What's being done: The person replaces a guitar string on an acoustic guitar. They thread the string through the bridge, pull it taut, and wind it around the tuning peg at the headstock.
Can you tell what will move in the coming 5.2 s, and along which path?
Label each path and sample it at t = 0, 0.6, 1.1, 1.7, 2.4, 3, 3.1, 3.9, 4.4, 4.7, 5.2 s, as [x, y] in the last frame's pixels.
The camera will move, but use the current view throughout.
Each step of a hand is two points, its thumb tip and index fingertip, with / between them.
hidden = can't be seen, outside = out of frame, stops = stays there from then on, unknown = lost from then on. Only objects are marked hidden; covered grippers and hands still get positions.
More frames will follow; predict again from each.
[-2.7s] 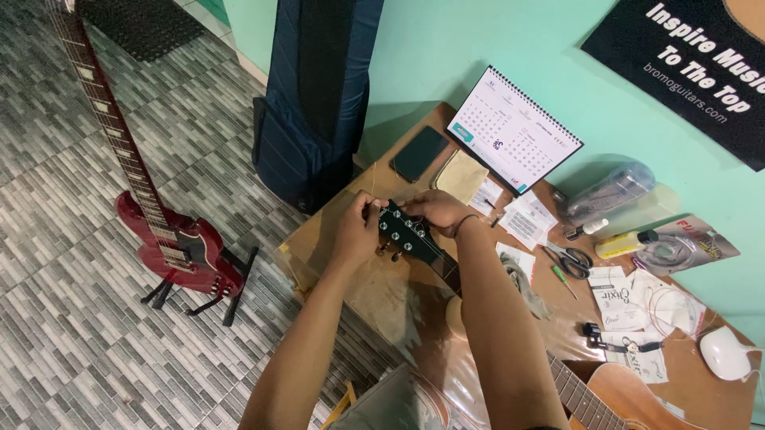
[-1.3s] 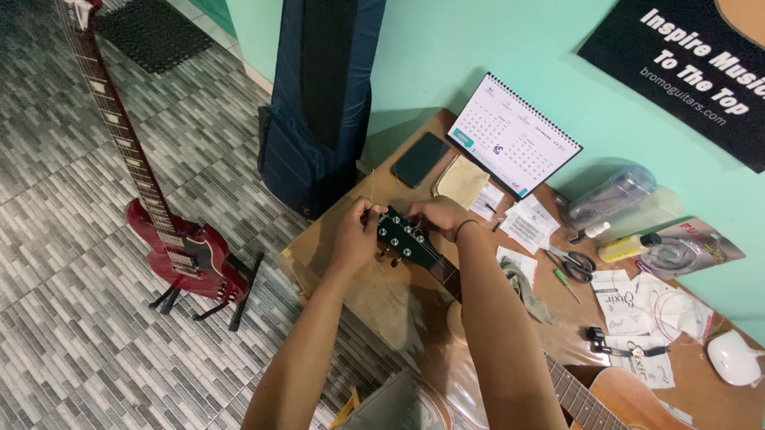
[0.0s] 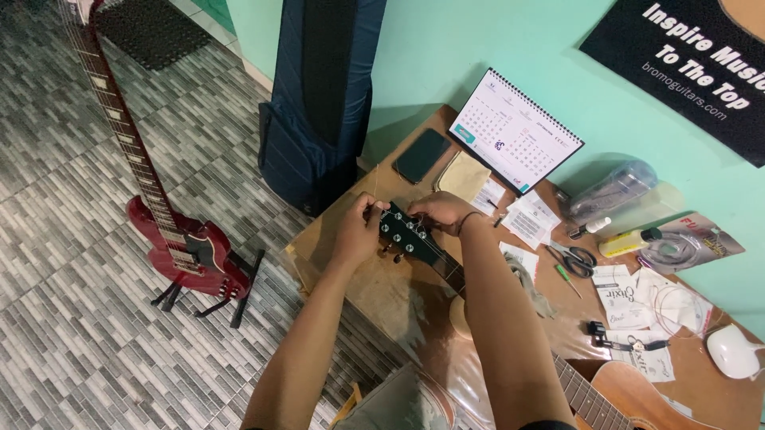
left hand: [378, 203]/[381, 212] [383, 200]/[381, 209] [391, 201]/[384, 200] [387, 204]/[387, 199] [390, 218]/[386, 199] [380, 211]/[378, 215] [381, 211]/[380, 217] [390, 210]/[390, 215] stops
right hand: [405, 211]/[412, 213] [408, 208]/[404, 201] [401, 193]/[400, 188] [393, 210]/[394, 202] [400, 211]/[401, 206] [393, 212]/[397, 210] [392, 212]/[397, 209] [394, 215]/[396, 208] stops

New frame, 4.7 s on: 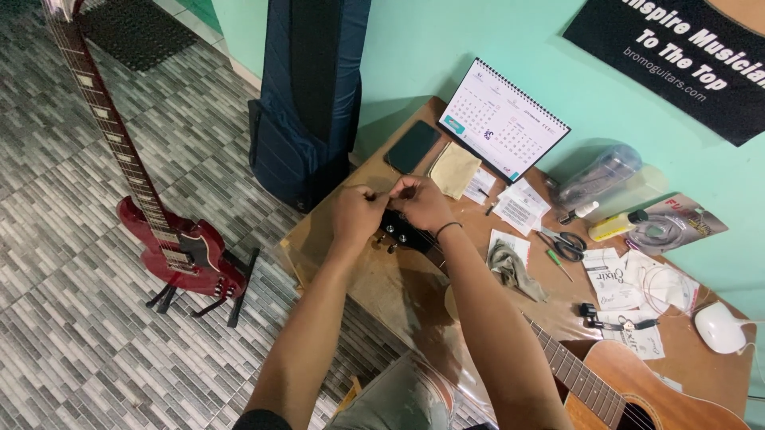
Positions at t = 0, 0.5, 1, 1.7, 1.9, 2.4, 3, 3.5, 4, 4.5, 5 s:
left hand: [381, 191]/[371, 213] [383, 195]/[379, 196] [382, 195]/[384, 197] [379, 198]/[382, 201] [380, 198]/[380, 198] [384, 199]/[381, 199] [385, 200]/[386, 203] [387, 199]/[385, 207] [384, 199]/[376, 214] [387, 199]/[378, 205] [392, 197]/[386, 197]
right hand: [389, 203]/[389, 197] [386, 204]/[385, 194] [383, 196]/[382, 191] [385, 196]/[386, 194] [386, 197]/[390, 194] [392, 193]/[395, 207] [402, 195]/[399, 200] [393, 202]/[392, 202] [391, 199]/[396, 200] [395, 198]/[401, 197] [398, 194]/[401, 193]

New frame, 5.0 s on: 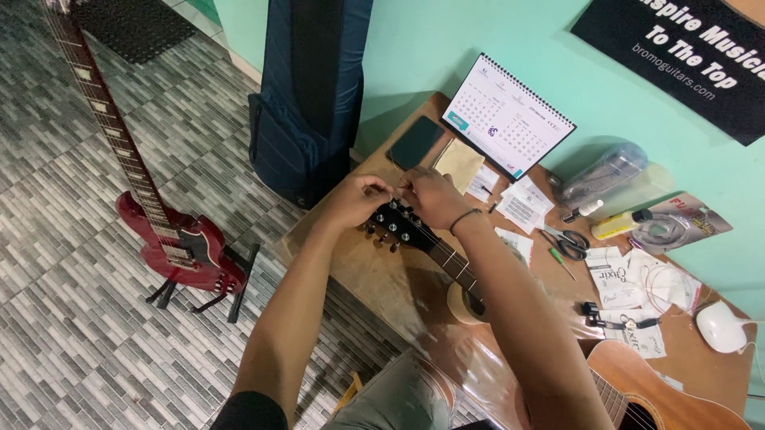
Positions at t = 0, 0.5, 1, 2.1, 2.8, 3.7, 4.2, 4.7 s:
left hand: [397, 194]/[390, 194] [395, 195]/[394, 192] [384, 196]/[380, 180] [384, 195]/[373, 185] [382, 197]/[371, 184] [383, 192]/[379, 188] stops
right hand: [402, 191]/[405, 190] [398, 191]/[400, 188] [397, 198]/[401, 195] [390, 204]/[388, 201] [391, 199]/[391, 198] [388, 205]/[391, 203] [397, 201]/[397, 198] [401, 202]/[397, 196]

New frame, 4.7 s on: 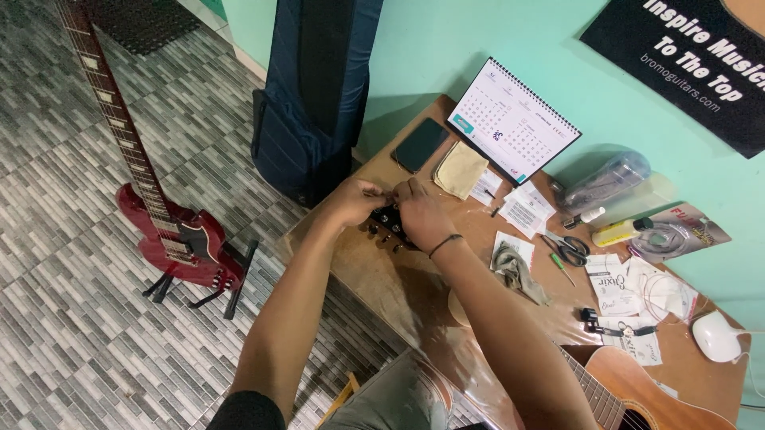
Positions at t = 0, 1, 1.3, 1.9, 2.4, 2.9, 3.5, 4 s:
left hand: [394, 200]/[385, 194] [395, 205]/[393, 201] [388, 202]/[383, 200] [471, 314]/[473, 279] [520, 353]/[530, 306] [487, 335]/[506, 290] [473, 324]/[493, 279] [461, 320]/[488, 269]
right hand: [404, 204]/[400, 198] [439, 189]/[437, 181] [465, 247]/[463, 237] [524, 363]/[526, 331] [604, 383]/[598, 379] [643, 402]/[640, 395] [638, 414]/[651, 389] [632, 411]/[644, 382]

